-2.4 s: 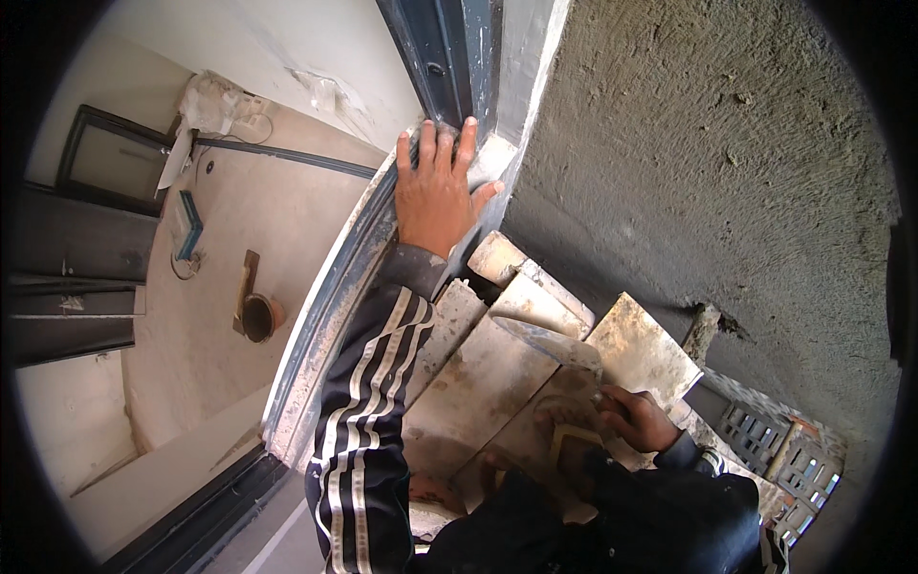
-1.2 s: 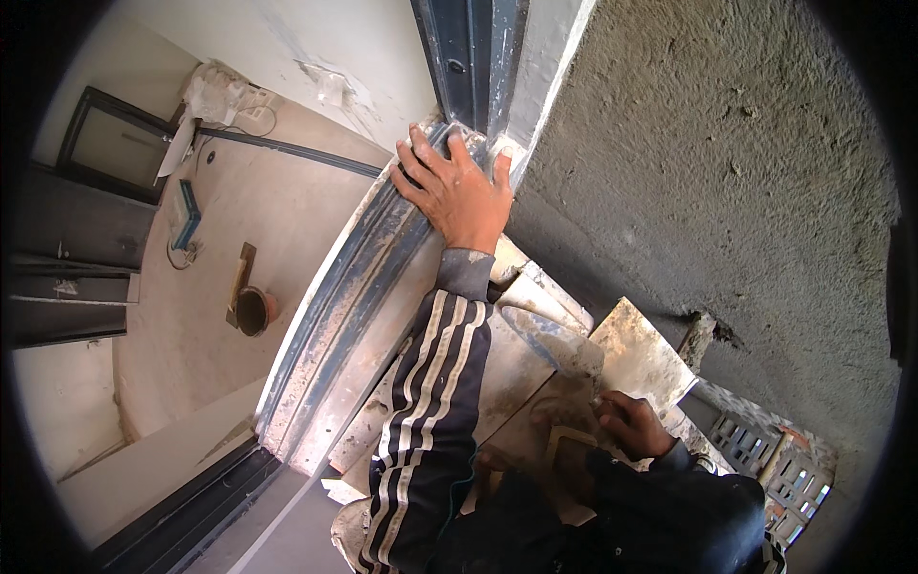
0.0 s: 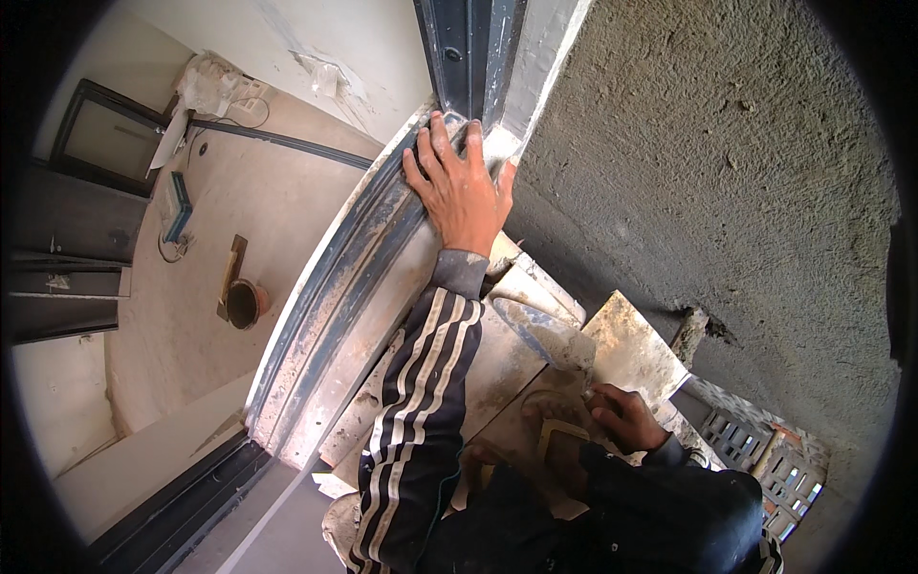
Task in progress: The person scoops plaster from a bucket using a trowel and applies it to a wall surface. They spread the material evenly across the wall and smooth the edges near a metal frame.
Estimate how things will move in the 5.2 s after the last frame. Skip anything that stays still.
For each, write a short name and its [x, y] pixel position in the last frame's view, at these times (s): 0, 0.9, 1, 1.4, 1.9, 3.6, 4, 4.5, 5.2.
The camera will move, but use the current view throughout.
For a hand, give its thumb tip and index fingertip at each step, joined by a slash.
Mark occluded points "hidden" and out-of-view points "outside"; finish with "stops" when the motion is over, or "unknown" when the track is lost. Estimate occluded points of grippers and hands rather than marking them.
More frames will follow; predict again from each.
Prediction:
metal trowel: [559, 344] [565, 334] [565, 332] [567, 327] [556, 336] [570, 311] [561, 310] [526, 327] [517, 315]
left hand: [508, 163]/[474, 133] [466, 202]/[427, 169] [470, 204]/[434, 158] [509, 174]/[469, 120] [498, 178]/[468, 116] [479, 237]/[433, 194] [357, 391]/[299, 374] [395, 305]/[345, 287] [388, 324]/[341, 303]
right hand: [598, 414]/[593, 390] [600, 411]/[596, 386] [602, 407]/[598, 382] [601, 405]/[599, 380] [599, 409]/[592, 384] [608, 386]/[599, 365] [606, 378]/[599, 369] [584, 388]/[577, 387] [578, 379]/[567, 365]

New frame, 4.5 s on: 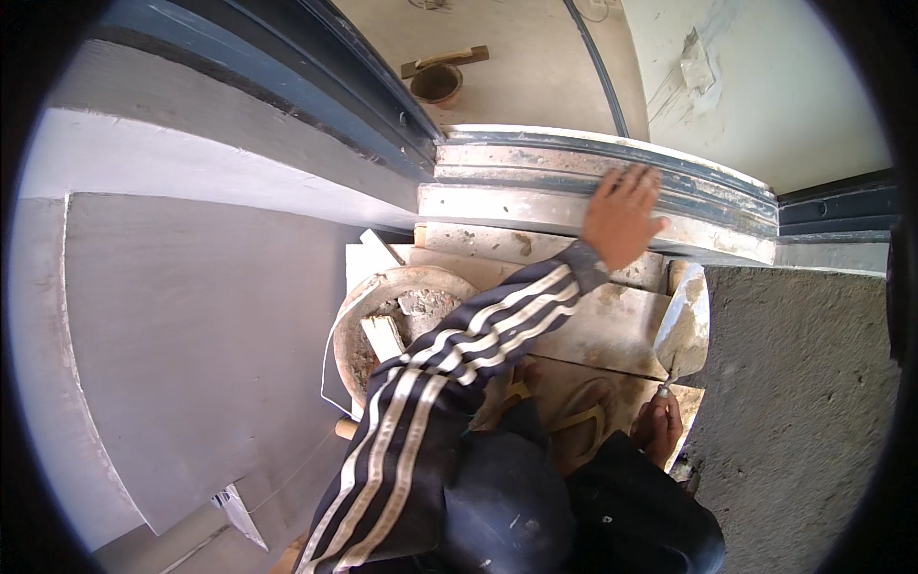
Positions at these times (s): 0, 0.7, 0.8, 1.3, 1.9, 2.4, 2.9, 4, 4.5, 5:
metal trowel: [683, 333] [684, 322] [682, 325] [675, 316] [680, 320] [663, 318] [664, 318] [666, 321] stops
left hand: [666, 226]/[655, 179] [656, 227]/[648, 181] [649, 219]/[642, 177] [513, 186]/[469, 153] [505, 199]/[479, 146] [484, 217]/[459, 194] [492, 196]/[473, 150] [521, 221]/[481, 168] [528, 195]/[473, 150] [551, 176]/[494, 153]
right hand: [666, 404]/[652, 401] [663, 397]/[659, 383] [663, 399]/[657, 388] [658, 393]/[653, 379] [659, 397]/[655, 378] [648, 395]/[646, 373] [648, 392]/[644, 372] [648, 394]/[645, 372] stops

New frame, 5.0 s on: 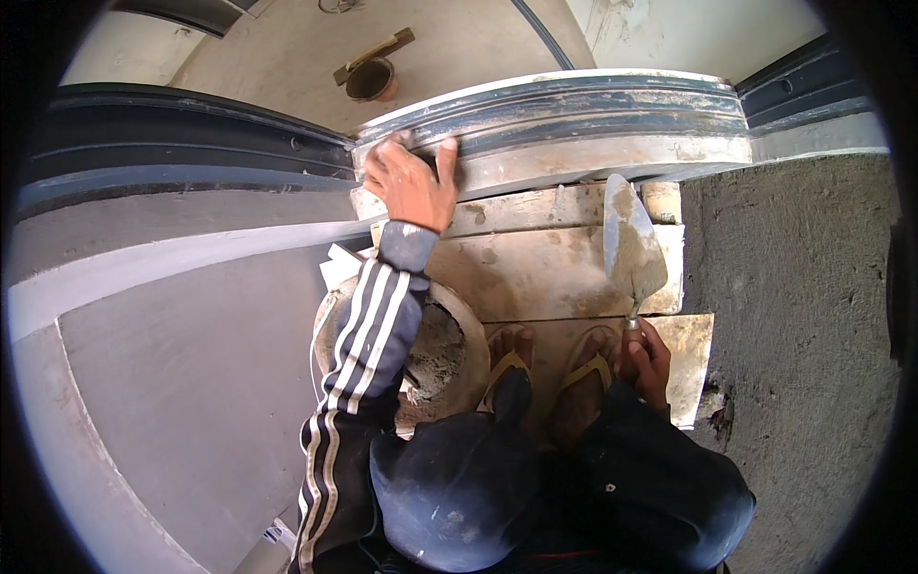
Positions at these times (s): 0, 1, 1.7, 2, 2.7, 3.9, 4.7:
metal trowel: [634, 257] [630, 265] [627, 255] [639, 254] [552, 246] [431, 234] [620, 241]
plaster bucket with wire handle: [425, 359] [425, 359] [425, 359] [425, 359] [425, 359] [397, 357] [408, 355]
left hand: [454, 144]/[395, 142] [657, 185]/[659, 132] [572, 208]/[577, 138] [471, 205]/[455, 146] [312, 313]/[296, 300] [350, 392]/[360, 390] [338, 402]/[341, 402]
right hand: [635, 342]/[630, 316] [625, 348]/[626, 321] [627, 340]/[620, 315] [637, 338]/[631, 315] [604, 323]/[607, 289] [507, 251]/[492, 222] [653, 305]/[658, 281]

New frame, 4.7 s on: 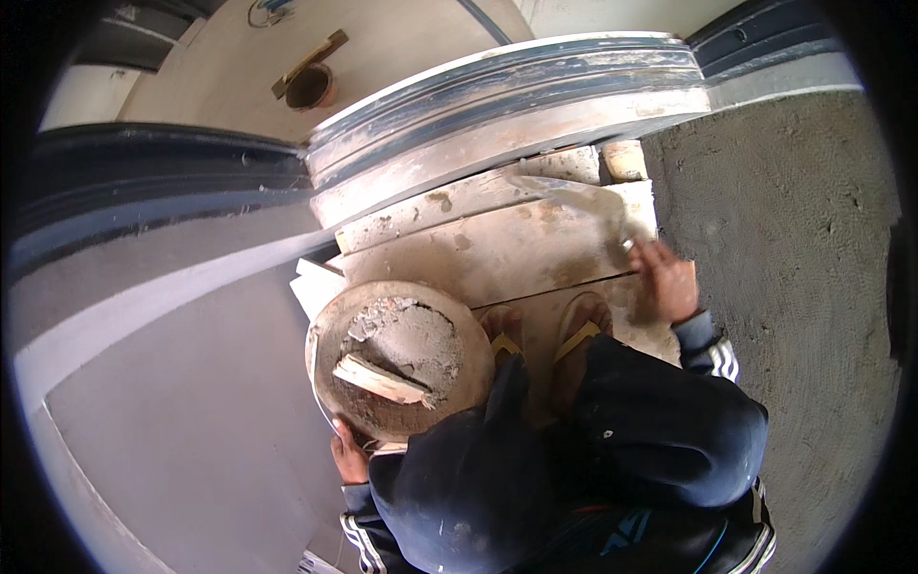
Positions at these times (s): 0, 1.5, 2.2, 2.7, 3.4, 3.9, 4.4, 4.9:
metal trowel: [591, 205] [511, 204] [614, 158] [592, 152] [463, 198] [561, 208] [691, 309] [701, 369]
plaster bucket with wire handle: [400, 362] [401, 367] [402, 366] [404, 364] [406, 366] [392, 364] [387, 356] [415, 315]
left hand: [338, 425]/[341, 424] [338, 424]/[350, 419] [335, 423]/[353, 421] [335, 422]/[353, 420] [356, 432]/[360, 429] [351, 436]/[361, 433] [379, 422]/[382, 407] [380, 425]/[388, 395]
right hand: [635, 262]/[635, 237] [582, 235]/[575, 211] [670, 208]/[663, 183] [641, 197]/[637, 175] [534, 222]/[524, 199] [593, 290]/[602, 266] [681, 394]/[685, 384] [668, 471]/[690, 450]

